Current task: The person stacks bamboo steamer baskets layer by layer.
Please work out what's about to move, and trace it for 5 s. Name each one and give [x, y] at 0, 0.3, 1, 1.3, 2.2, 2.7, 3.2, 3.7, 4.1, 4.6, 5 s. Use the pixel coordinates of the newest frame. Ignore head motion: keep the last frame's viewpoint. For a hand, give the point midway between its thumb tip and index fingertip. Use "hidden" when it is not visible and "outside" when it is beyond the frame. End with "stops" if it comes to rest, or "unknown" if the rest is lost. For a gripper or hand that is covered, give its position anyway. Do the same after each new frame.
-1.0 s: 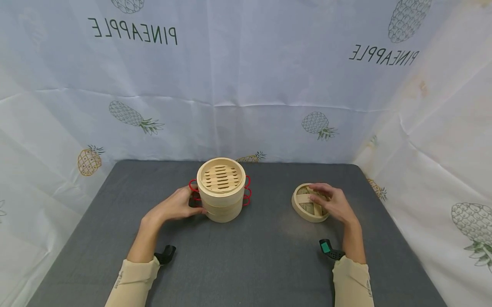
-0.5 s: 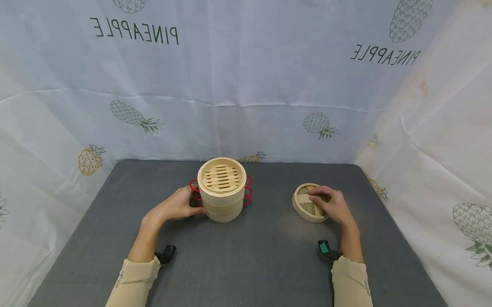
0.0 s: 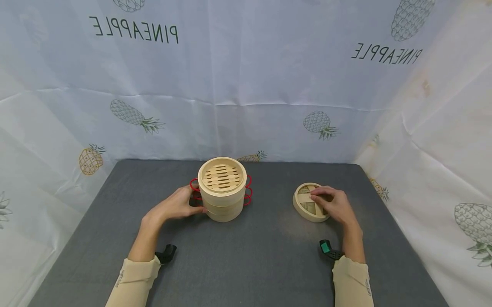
round woven bamboo steamer lid: [313, 202] [313, 202] [312, 202] [313, 202] [308, 194] [302, 183] [293, 178] [285, 174] [278, 171] [267, 168] [257, 166]
right hand: [313, 197] [315, 198] [316, 199] [316, 198] [313, 189] [308, 178] [298, 172] [291, 168] [283, 165] [270, 163] [259, 160]

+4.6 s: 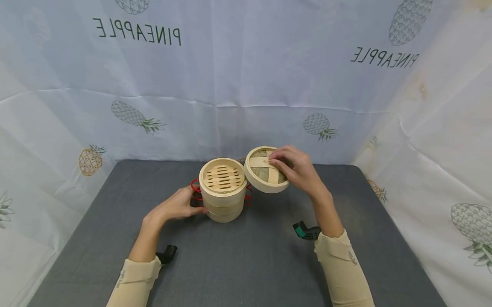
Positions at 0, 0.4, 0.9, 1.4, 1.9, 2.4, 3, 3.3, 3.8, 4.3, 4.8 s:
round woven bamboo steamer lid: [268, 169] [258, 167] [248, 168] [240, 168] [234, 169] [225, 170] [221, 172] stops
right hand: [270, 163] [260, 161] [249, 163] [241, 162] [234, 162] [226, 163] [221, 165] [220, 166] [220, 166] [220, 166] [228, 164]

